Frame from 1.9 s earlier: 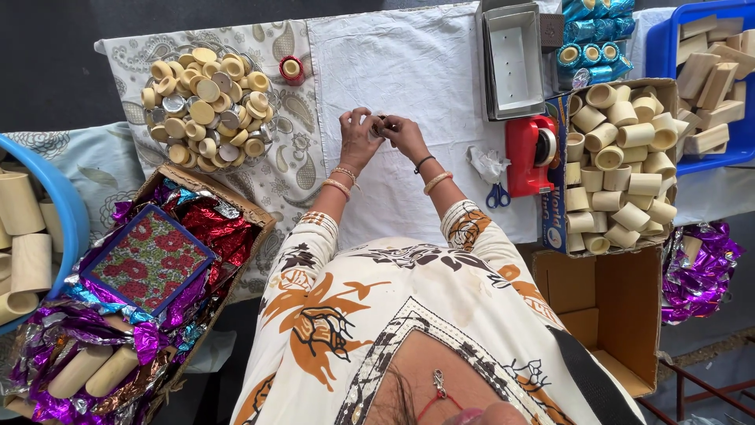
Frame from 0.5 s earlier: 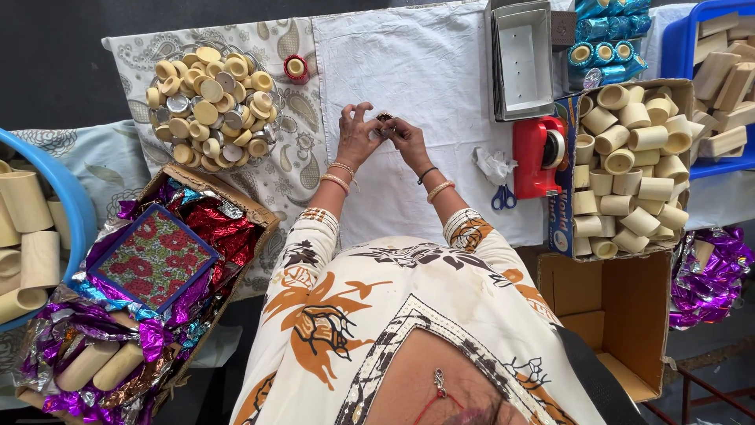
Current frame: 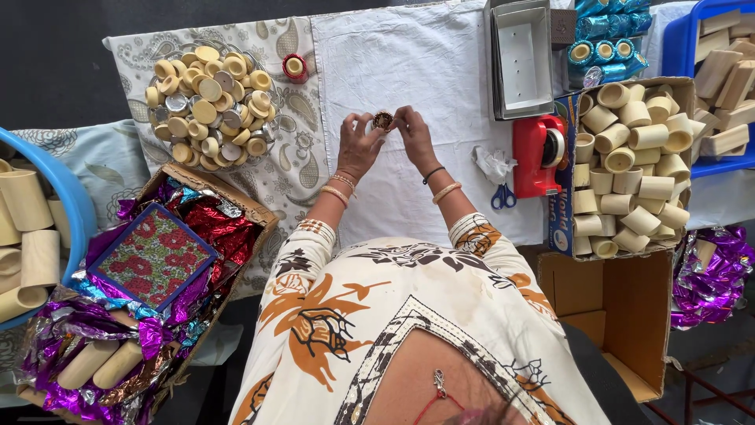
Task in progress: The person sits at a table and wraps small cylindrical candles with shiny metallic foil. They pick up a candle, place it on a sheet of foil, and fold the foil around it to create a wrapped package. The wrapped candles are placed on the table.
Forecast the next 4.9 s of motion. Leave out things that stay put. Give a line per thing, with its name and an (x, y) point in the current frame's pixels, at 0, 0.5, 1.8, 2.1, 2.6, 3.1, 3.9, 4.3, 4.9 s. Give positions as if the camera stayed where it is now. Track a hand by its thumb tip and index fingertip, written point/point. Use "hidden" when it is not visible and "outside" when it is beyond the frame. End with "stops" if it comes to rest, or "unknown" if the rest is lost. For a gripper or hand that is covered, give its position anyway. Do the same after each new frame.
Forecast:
left hand: (381, 142)/(381, 130) (384, 138)/(381, 130) (382, 126)/(383, 123) (372, 125)/(373, 121) (381, 139)/(384, 135) stops
right hand: (395, 119)/(396, 116) (390, 118)/(394, 117) (388, 133)/(383, 129) (386, 130)/(383, 127) (385, 124)/(384, 124) (388, 129)/(391, 124) (386, 130)/(385, 127) (389, 127)/(384, 130) (392, 121)/(385, 126)

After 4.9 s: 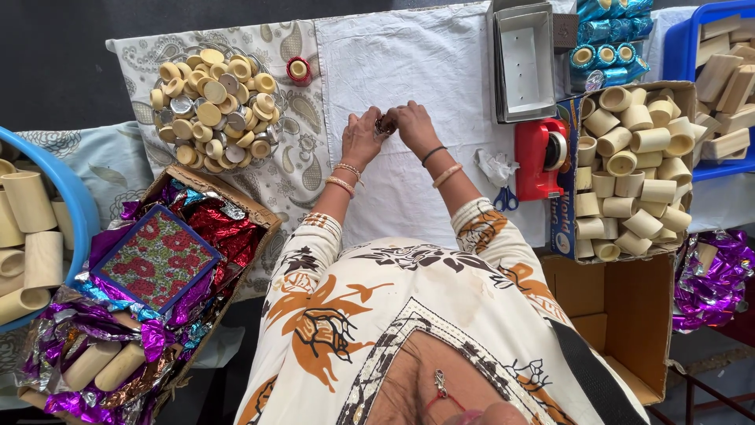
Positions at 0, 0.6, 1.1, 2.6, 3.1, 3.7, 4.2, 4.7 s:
brown foil-wrapped candle: (385, 124) (385, 123) (384, 125) (356, 122) stops
small round cream cap: hidden hidden hidden (207, 127) (211, 125) (289, 143) (355, 159) (372, 178)
small white wiping cloth: (495, 166) (495, 166) (495, 166) (468, 162) (442, 146) (326, 171) (358, 143) (376, 159)
left hand: (384, 137)/(378, 118) (384, 134)/(377, 117) (379, 129)/(370, 115) (215, 130)/(200, 122) (216, 129)/(204, 113) (336, 173)/(323, 140) (363, 168)/(353, 143) (378, 188)/(378, 159)
right hand: (393, 119)/(386, 124) (388, 135)/(389, 128) (391, 121)/(391, 109) (461, 168)/(466, 150) (445, 151)/(447, 137) (341, 177)/(333, 164) (366, 148)/(356, 138) (382, 155)/(385, 176)

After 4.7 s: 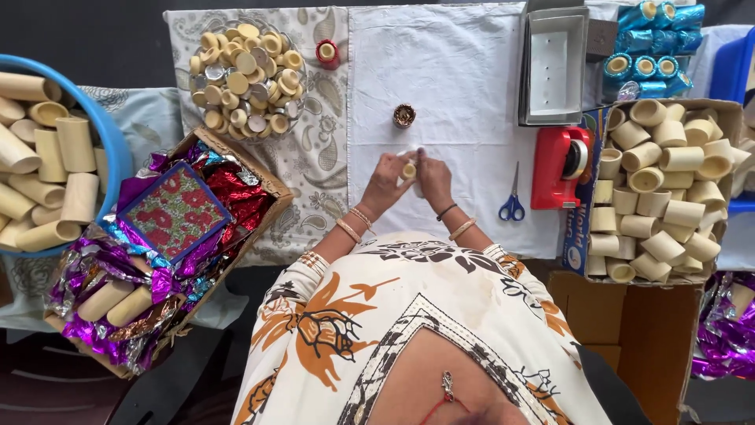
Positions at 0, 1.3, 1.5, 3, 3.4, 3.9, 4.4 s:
brown foil-wrapped candle: (403, 116) (408, 119) (409, 119) (407, 119) (406, 117) (364, 86) (363, 52)
small round cream cap: (408, 171) (408, 118) (408, 118) (407, 117) (398, 110) (364, 83) (363, 49)
small white wiping cloth: (414, 153) (513, 157) stops
left hand: (413, 182)/(417, 153) (406, 128)/(409, 110) (408, 128)/(409, 110) (408, 139)/(401, 102) (406, 120)/(399, 108) (378, 94)/(359, 75) (376, 60)/(348, 37)
right hand: (419, 151)/(419, 172) (426, 129)/(425, 113) (418, 122)/(417, 111) (428, 115)/(419, 103) (443, 109)/(427, 103) (429, 139)/(423, 130) (428, 146)/(419, 132)

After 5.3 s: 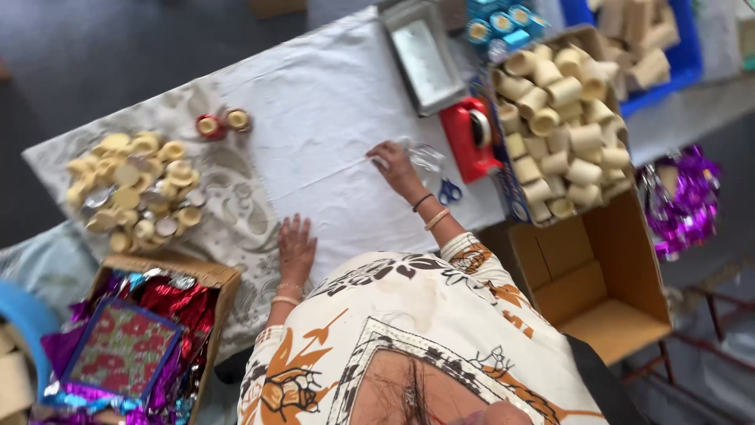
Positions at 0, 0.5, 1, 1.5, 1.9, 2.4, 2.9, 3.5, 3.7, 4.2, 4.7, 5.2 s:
small white wiping cloth: (419, 157) (419, 157) (419, 157) (386, 170) (301, 191) (326, 196) (324, 191) (303, 210) (311, 203) (280, 196) (315, 200) (320, 199)
bare cream cylindrical candle: hidden (545, 126) (334, 200) (302, 209) (300, 203) (314, 218) (301, 205) (302, 205) (298, 202) (294, 200) (288, 197) (316, 221)
left hand: (315, 238)/(308, 217) (302, 229)/(304, 221) (329, 195)/(334, 176) (290, 194)/(302, 191) (292, 187)/(302, 185) (310, 193)/(324, 187) (294, 180)/(305, 185) (299, 183)/(305, 185) (289, 175)/(294, 184) (295, 182)/(299, 172) (276, 186)/(289, 178) (309, 188)/(327, 189)
right hand: (372, 167)/(365, 159) (532, 132)/(543, 130) (346, 213)/(347, 198) (394, 170)/(393, 165) (318, 201)/(311, 193) (335, 171)/(333, 161) (339, 187)/(336, 175) (329, 204)/(315, 198) (325, 197)/(322, 192) (304, 192)/(303, 178) (327, 185)/(322, 177) (321, 194)/(323, 194)

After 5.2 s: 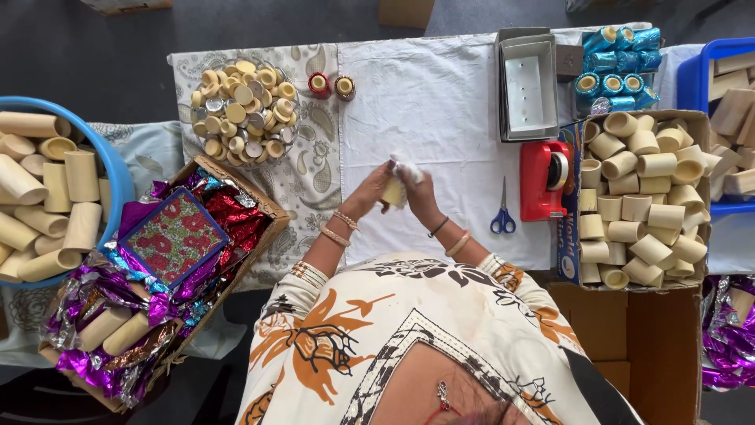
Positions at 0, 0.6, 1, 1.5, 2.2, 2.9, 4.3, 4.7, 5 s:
small white wiping cloth: (407, 171) (402, 143) (412, 166) (474, 167) (463, 164) (449, 183) stops
bare cream cylindrical candle: (394, 191) (397, 162) (400, 177) (370, 173) (338, 188) stops
red foil sheet with silver back: (238, 215) (238, 215) (238, 215) (238, 215) (238, 215) (236, 216) (217, 226) (219, 224) (217, 218)
left hand: (392, 162)/(405, 170) (412, 171)/(394, 147) (414, 193)/(403, 162) (393, 185)/(394, 157) (249, 223)/(246, 217) (247, 216)/(241, 215) (247, 225)/(223, 222) (249, 225)/(241, 217) (266, 218)/(247, 208)
right hand: (397, 172)/(396, 174) (409, 155)/(395, 155) (411, 173)/(400, 182) (496, 177)/(490, 153) (489, 157)/(506, 140) (280, 205)/(267, 191) (278, 191)/(266, 186) (276, 207)/(273, 203) (267, 216)/(257, 206)

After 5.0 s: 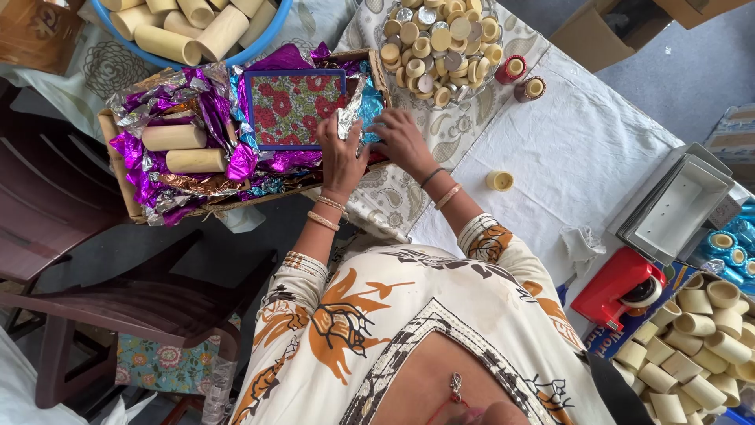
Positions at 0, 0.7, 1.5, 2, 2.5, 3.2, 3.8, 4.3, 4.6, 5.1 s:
red foil sheet with silver back: (350, 113) (342, 110) (336, 103) (332, 105) (335, 110) (361, 117) (364, 109) stops
blue foil sheet with silver back: (372, 110) (368, 110) (370, 108) (374, 106) (384, 108) (398, 104) (402, 101) (404, 94) (394, 100) (396, 98)
left hand: (366, 142)/(362, 121) (342, 142)/(352, 126) (338, 140)/(343, 118) (337, 145)/(337, 118) (333, 148)/(328, 122) (375, 156)/(388, 139) (386, 151)/(377, 123) (390, 139)/(372, 114) (392, 143)/(381, 116) (386, 141)/(369, 119)
right hand: (371, 142)/(371, 127) (373, 141)/(375, 136) (385, 129)/(377, 107) (388, 119)/(387, 93) (407, 98)/(412, 96) (391, 112)/(367, 135) (394, 117)/(366, 119) (404, 110)/(427, 90) (402, 114)/(412, 115) (412, 114)/(423, 118)

